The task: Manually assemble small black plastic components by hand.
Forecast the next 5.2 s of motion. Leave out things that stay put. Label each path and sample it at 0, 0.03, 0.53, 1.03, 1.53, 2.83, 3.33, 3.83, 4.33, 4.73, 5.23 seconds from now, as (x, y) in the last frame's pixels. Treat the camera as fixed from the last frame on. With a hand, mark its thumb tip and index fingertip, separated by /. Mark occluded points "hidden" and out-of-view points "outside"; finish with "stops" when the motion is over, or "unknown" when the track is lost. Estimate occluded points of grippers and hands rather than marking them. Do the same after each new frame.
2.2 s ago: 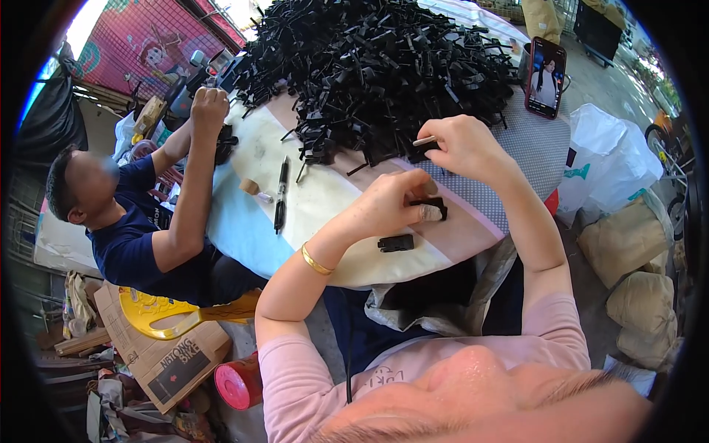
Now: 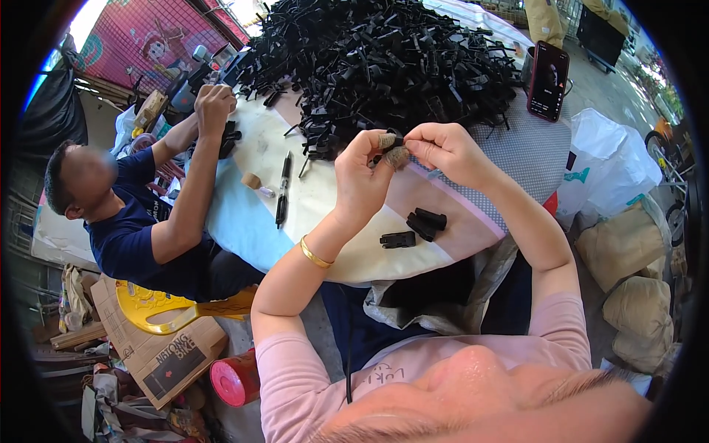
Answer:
small metal blade tool: (408, 144) (407, 144) (427, 135) (418, 138) (428, 169) (415, 143) (416, 132) (403, 143) (407, 149) (426, 138) (418, 138)
black plastic component: (393, 144) (393, 144) (384, 135) (406, 143) (393, 146) (439, 204) stops
black plastic component: hidden hidden hidden hidden hidden (399, 130) (378, 127) (396, 135) (393, 140) (386, 139) (404, 143)
left hand: (397, 150)/(392, 144) (395, 150)/(390, 146) (368, 129)/(379, 114) (411, 156)/(405, 134) (401, 155)/(393, 139) (401, 156)/(391, 106) (388, 144)/(371, 119) (399, 150)/(394, 129) (394, 150)/(389, 141) (373, 132)/(383, 115) (411, 159)/(405, 127)
right hand: (409, 146)/(404, 150) (408, 147)/(403, 151) (416, 143)/(419, 135) (410, 145)/(414, 144) (409, 147)/(403, 155) (407, 157)/(404, 145) (422, 137)/(415, 138) (411, 145)/(406, 148) (407, 149)/(402, 154) (413, 148)/(416, 136) (408, 144)/(408, 143)

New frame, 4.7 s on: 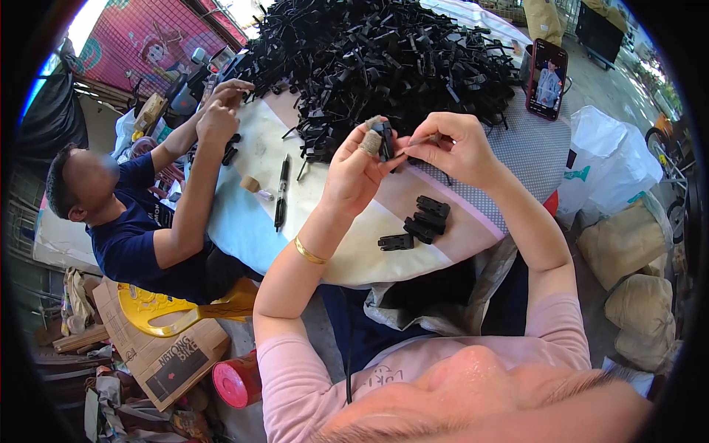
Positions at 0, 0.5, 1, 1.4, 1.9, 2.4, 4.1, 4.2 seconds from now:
small metal blade tool: (423, 140) (415, 140) (404, 146) (431, 136) (426, 130) (403, 134) (431, 135) (432, 136)
black plastic component: (383, 141) (401, 145) (387, 144) (410, 155) (425, 209) stops
black plastic component: hidden hidden hidden hidden (400, 134) (383, 137) (416, 160) (417, 160)
left hand: (370, 134)/(380, 117) (409, 160)/(403, 129) (399, 154)/(394, 132) (417, 172)/(415, 152) (414, 175)/(395, 118) (398, 148)/(378, 125) (403, 180)/(407, 147) (405, 178)/(408, 151)
right hand: (410, 150)/(413, 137) (405, 146)/(406, 145) (406, 150)/(401, 154) (428, 148)/(426, 143) (416, 142)/(416, 134) (410, 133)/(400, 130) (425, 143)/(413, 134) (424, 146)/(412, 137)

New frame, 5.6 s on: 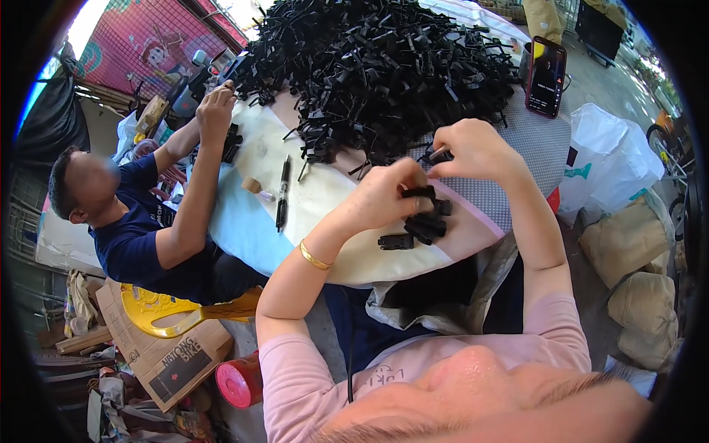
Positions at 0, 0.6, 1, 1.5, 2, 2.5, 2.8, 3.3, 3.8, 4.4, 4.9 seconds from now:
small metal blade tool: (439, 153) (420, 161) (401, 147) (399, 151) (414, 136) (424, 125) (417, 142) (399, 147) (406, 143) (447, 147) (415, 139)
black plastic component: (441, 157) (407, 167) (386, 145) (385, 149) (390, 148) (418, 154) (408, 166) (392, 142) (394, 146) (423, 210) (423, 210)
black plastic component: hidden hidden hidden hidden hidden hidden hidden hidden hidden (437, 150) (397, 136)
left hand: (422, 201)/(417, 181) (396, 157)/(415, 146) (401, 158)/(386, 135) (403, 158)/(387, 143) (408, 157)/(382, 128) (397, 198)/(405, 125) (405, 180)/(401, 156) (399, 152)/(391, 137) (400, 157)/(391, 142) (426, 188)/(425, 168) (415, 170)/(392, 118)
right hand: (435, 163)/(443, 151) (420, 165)/(404, 151) (408, 145)/(399, 143) (405, 154)/(397, 156) (405, 145)/(403, 141) (419, 137)/(411, 136) (414, 149)/(404, 145) (409, 145)/(406, 145) (408, 148)/(408, 154) (454, 152)/(449, 140) (401, 147)/(403, 144)

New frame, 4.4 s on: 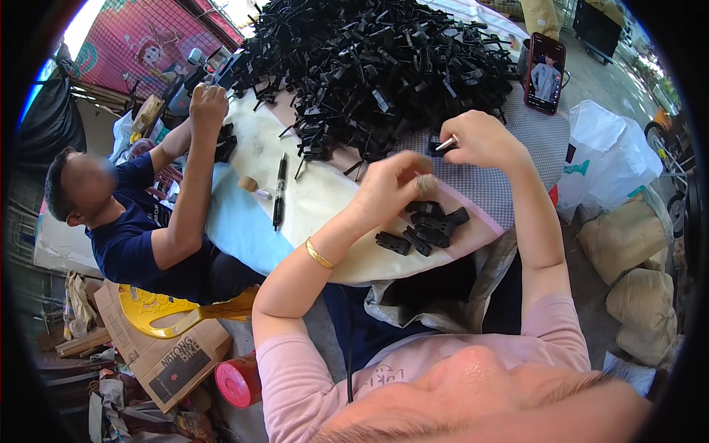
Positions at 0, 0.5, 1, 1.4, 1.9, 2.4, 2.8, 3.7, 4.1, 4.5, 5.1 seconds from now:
small metal blade tool: (446, 144) (415, 136) (399, 134) (398, 145) (407, 140) (416, 140) (402, 141) (427, 130) (425, 140) (418, 137) (397, 135)
black plastic component: (436, 147) (396, 133) (382, 138) (381, 144) (387, 156) (407, 164) (388, 142) (416, 173) (429, 196) stops
black plastic component: hidden hidden hidden hidden hidden hidden hidden hidden (419, 146) (393, 129) (389, 141)
left hand: (426, 186)/(424, 166) (415, 167)/(391, 115) (398, 149)/(387, 124) (394, 151)/(387, 132) (405, 160)/(383, 119) (405, 183)/(399, 151) (399, 152)/(387, 142) (419, 184)/(414, 163) (409, 174)/(407, 157) (416, 167)/(389, 112) (405, 155)/(386, 121)
right hand: (453, 149)/(448, 137) (400, 145)/(402, 141) (407, 129)/(400, 134) (399, 143)/(394, 148) (403, 147)/(404, 141) (410, 150)/(399, 142) (412, 136)/(405, 137) (438, 138)/(420, 125) (427, 138)/(423, 130) (408, 146)/(413, 148) (404, 140)/(397, 143)

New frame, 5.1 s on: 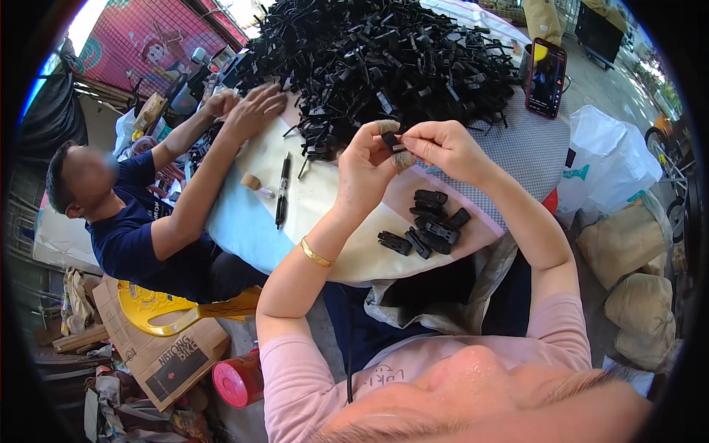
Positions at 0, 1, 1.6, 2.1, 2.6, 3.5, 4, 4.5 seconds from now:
small metal blade tool: (400, 136) (430, 121) (410, 137) (405, 144) (428, 127) (417, 119) (399, 137) (400, 144)
black plastic component: (392, 142) (422, 146) (397, 141) (392, 145) (432, 197) (440, 203) stops
black plastic component: hidden hidden hidden hidden hidden (402, 132) (387, 134) (386, 144)
left hand: (408, 156)/(390, 122) (415, 180)/(399, 117) (404, 154)/(396, 145) (395, 154)/(390, 140) (435, 206)/(435, 188) (418, 167)/(384, 105) (395, 146)/(389, 125) (395, 148)/(386, 131)
right hand: (407, 141)/(400, 145) (420, 131)/(412, 129) (417, 132)/(410, 134) (408, 149)/(403, 150) (431, 130)/(425, 114) (412, 125)/(411, 124) (407, 133)/(396, 136) (404, 141)/(397, 143)

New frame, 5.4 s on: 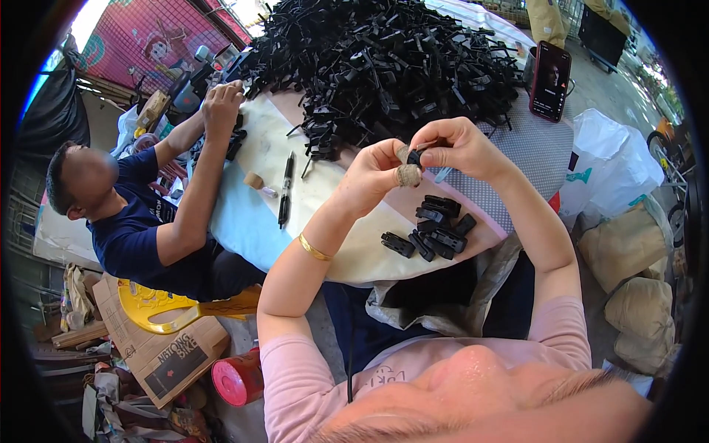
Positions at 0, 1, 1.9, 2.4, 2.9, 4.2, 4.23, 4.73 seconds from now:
small metal blade tool: (428, 145) (430, 140) (427, 153) (408, 149) (402, 147) (417, 131) (421, 130) (412, 143)
black plastic component: (415, 162) (414, 156) (426, 198) stops
black plastic component: hidden hidden (412, 162) (396, 143) (391, 147) (412, 144) (410, 143) (399, 144)
left hand: (415, 176)/(411, 159) (421, 166)/(411, 147) (410, 158)/(416, 138) (409, 156)/(399, 134) (402, 153)/(395, 141) (410, 161)/(410, 152) (410, 157)/(408, 149) (404, 154)/(398, 140)
right hand: (418, 154)/(408, 146) (432, 137)/(433, 136) (430, 163)/(417, 147) (417, 147)/(408, 146) (412, 149)/(403, 148) (424, 134)/(417, 132) (427, 128)/(420, 129) (416, 147)/(411, 150)

